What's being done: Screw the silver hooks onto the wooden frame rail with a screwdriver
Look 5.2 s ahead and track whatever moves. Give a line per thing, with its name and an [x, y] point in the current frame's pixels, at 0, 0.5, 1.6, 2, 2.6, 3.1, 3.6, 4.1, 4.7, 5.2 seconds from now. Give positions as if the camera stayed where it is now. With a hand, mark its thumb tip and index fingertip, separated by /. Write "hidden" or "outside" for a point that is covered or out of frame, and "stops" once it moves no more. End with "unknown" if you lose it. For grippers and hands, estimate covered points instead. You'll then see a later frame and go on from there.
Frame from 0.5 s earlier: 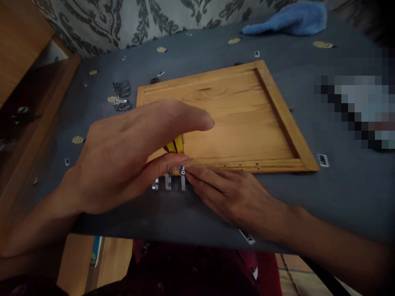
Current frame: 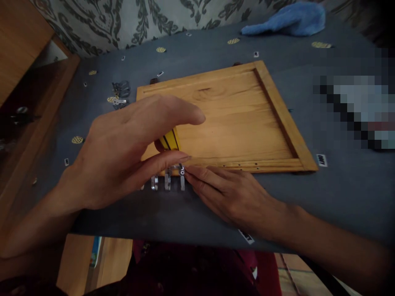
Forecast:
yellow and black screwdriver: [170, 141] [172, 146] [178, 141] [170, 136] [177, 139] [169, 136] [174, 144] [175, 148] [163, 133] [170, 139]

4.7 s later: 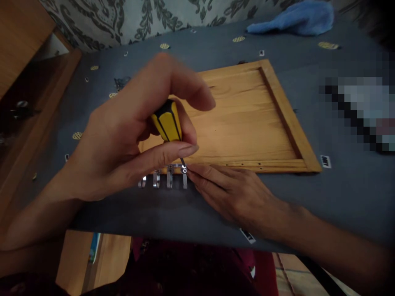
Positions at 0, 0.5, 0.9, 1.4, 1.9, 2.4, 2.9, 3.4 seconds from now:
yellow and black screwdriver: [170, 127] [176, 134] [181, 142] [180, 144] [180, 142] [166, 133] [172, 138] [173, 138]
left hand: [193, 145]/[210, 108] [196, 149]/[211, 119] [189, 167]/[219, 127] [190, 160]/[204, 130] [186, 153]/[189, 134] [180, 147]/[190, 118] [183, 153]/[195, 127] [182, 151]/[194, 133]

